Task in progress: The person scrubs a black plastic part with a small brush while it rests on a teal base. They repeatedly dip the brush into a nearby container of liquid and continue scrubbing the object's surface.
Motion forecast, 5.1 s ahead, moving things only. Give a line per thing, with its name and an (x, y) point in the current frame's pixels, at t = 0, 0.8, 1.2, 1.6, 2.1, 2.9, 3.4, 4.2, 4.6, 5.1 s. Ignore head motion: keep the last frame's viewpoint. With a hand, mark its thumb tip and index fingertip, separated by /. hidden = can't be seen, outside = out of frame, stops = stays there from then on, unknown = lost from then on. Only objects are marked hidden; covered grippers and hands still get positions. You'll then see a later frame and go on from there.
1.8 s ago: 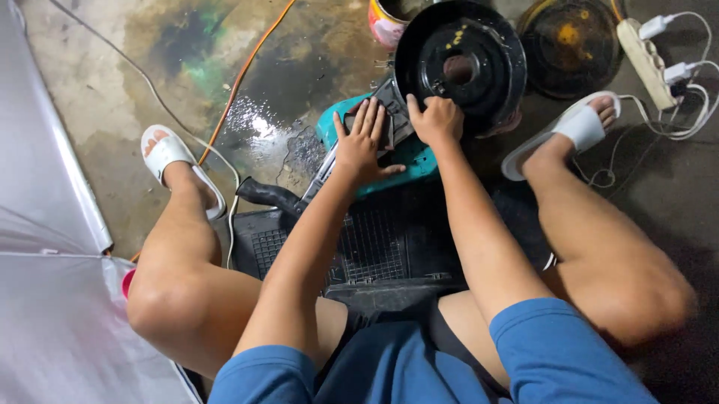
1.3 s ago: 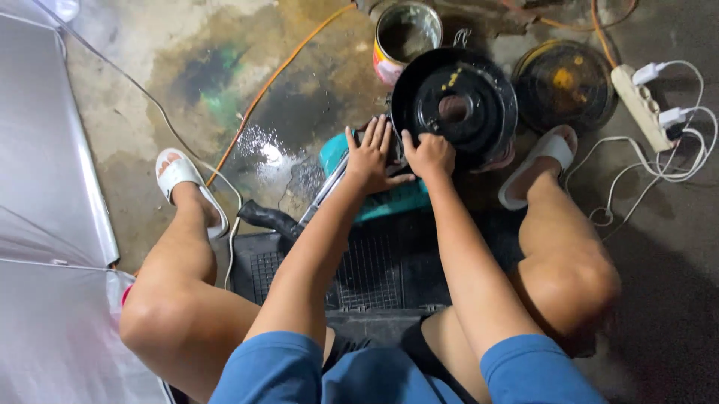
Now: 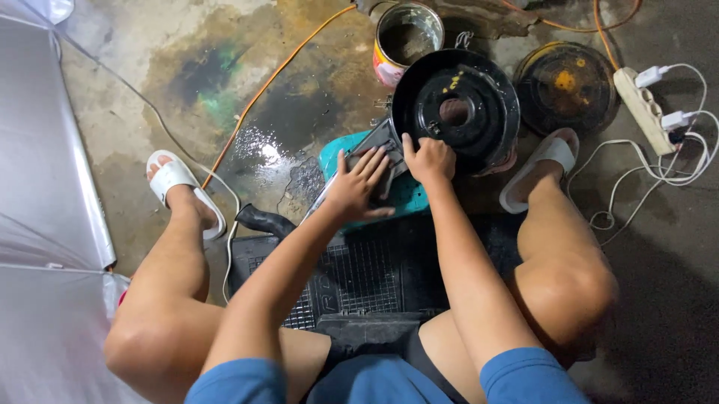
dark scrubbing pad: (365, 175) (363, 192) (364, 175) (364, 177) (349, 184) (356, 173) (359, 163) (370, 161) (363, 161) (349, 179)
left hand: (393, 216)/(387, 158) (389, 232)/(386, 175) (393, 215)/(386, 157) (389, 218)/(388, 160) (371, 227)/(371, 168) (386, 215)/(375, 157) (387, 203)/(380, 147) (401, 196)/(386, 145) (404, 184)/(378, 141) (392, 197)/(357, 157)
right hand: (406, 137)/(420, 153) (408, 135)/(423, 152) (405, 127)/(421, 142) (407, 125)/(423, 143) (405, 123)/(423, 142) (399, 123)/(421, 145) (398, 124)/(423, 145) (400, 136)/(420, 154) (402, 133)/(420, 157) (402, 129)/(420, 155)

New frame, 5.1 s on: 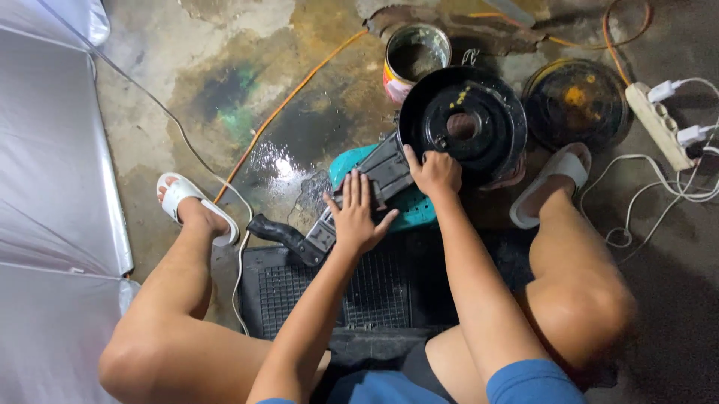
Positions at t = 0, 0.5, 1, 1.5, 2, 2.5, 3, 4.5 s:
dark scrubbing pad: (356, 196) (346, 208) (361, 184) (356, 185) (347, 196) (342, 200) (335, 210) (357, 202)
left hand: (398, 214)/(364, 176) (383, 223)/(352, 187) (399, 209)/(374, 168) (386, 219)/(372, 169) (374, 233)/(365, 180) (367, 238)/(362, 184) (359, 249)/(353, 195) (390, 236)/(372, 185)

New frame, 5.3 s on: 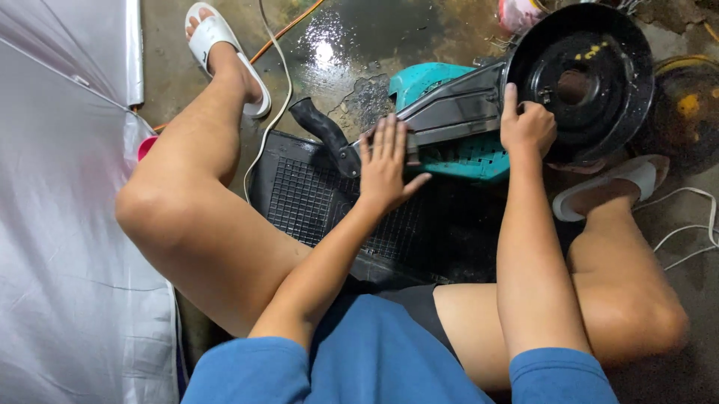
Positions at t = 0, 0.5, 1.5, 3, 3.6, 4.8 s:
dark scrubbing pad: (389, 147) (456, 121) (412, 137) (456, 110) stops
left hand: (429, 177)/(402, 123) (481, 169)/(477, 108) (413, 192)/(437, 134) (460, 162)/(481, 103) (472, 162)/(486, 101) (462, 163)/(482, 105)
right hand: (510, 86)/(514, 115) (509, 96)/(508, 128) (508, 95)/(510, 129) (507, 98)/(509, 134) stops

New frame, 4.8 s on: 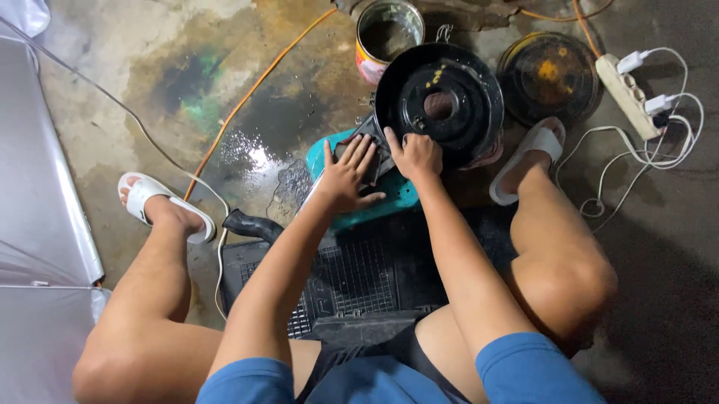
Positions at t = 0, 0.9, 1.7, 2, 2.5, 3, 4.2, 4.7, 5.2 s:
dark scrubbing pad: (356, 159) (328, 181) (359, 169) (337, 196) (343, 184) (359, 155) (357, 154) (330, 189) (331, 189)
left hand: (382, 198)/(373, 145) (350, 228)/(350, 169) (384, 213)/(378, 155) (361, 240)/(357, 182) (370, 226)/(362, 169) (393, 192)/(374, 141) (386, 193)/(375, 138) (357, 231)/(350, 174) (358, 230)/(350, 173)

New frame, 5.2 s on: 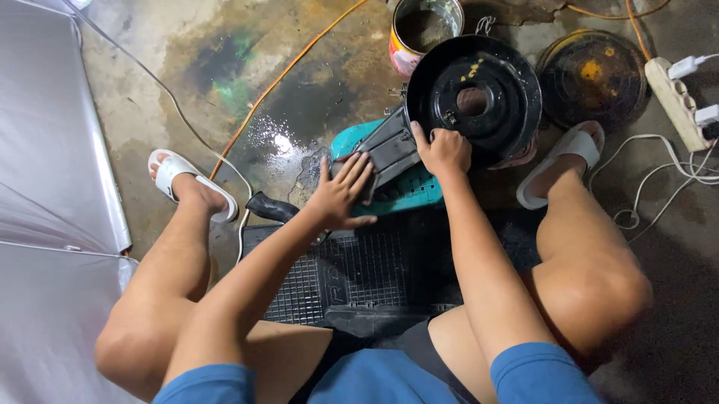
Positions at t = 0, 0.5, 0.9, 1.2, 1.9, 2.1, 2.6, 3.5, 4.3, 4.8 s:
dark scrubbing pad: (352, 178) (376, 150) (363, 167) (376, 147) (373, 153) (359, 172) (371, 153) (349, 174) (364, 169) (358, 174)
left hand: (375, 221)/(372, 164) (402, 193)/(393, 137) (386, 211)/(382, 154) (402, 190)/(394, 134) (399, 196)/(391, 140) (384, 215)/(378, 159) (397, 196)/(389, 141) (374, 217)/(369, 162) (390, 212)/(382, 156) (383, 215)/(377, 160)

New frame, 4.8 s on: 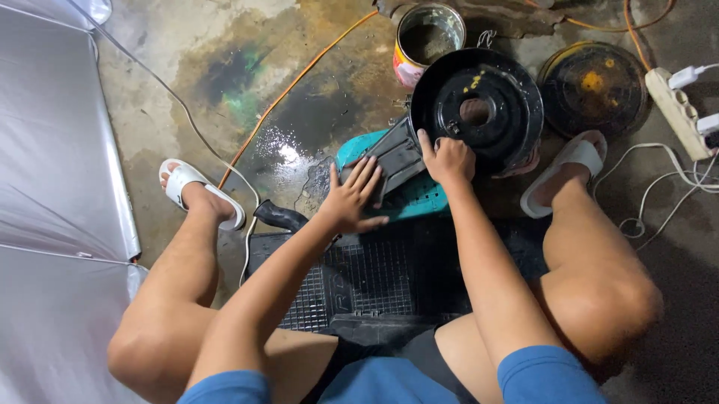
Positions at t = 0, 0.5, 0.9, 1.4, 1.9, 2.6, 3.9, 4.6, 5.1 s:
dark scrubbing pad: (361, 182) (386, 144) (356, 183) (370, 177) (391, 150) (384, 155) (391, 149) (385, 153) (366, 176)
left hand: (386, 223)/(380, 168) (410, 184)/(402, 129) (378, 225)/(375, 171) (391, 220)/(387, 166) (416, 190)/(408, 137) (411, 194)/(403, 140) (412, 186)/(409, 136) (411, 185)/(403, 138) (390, 215)/(385, 163)

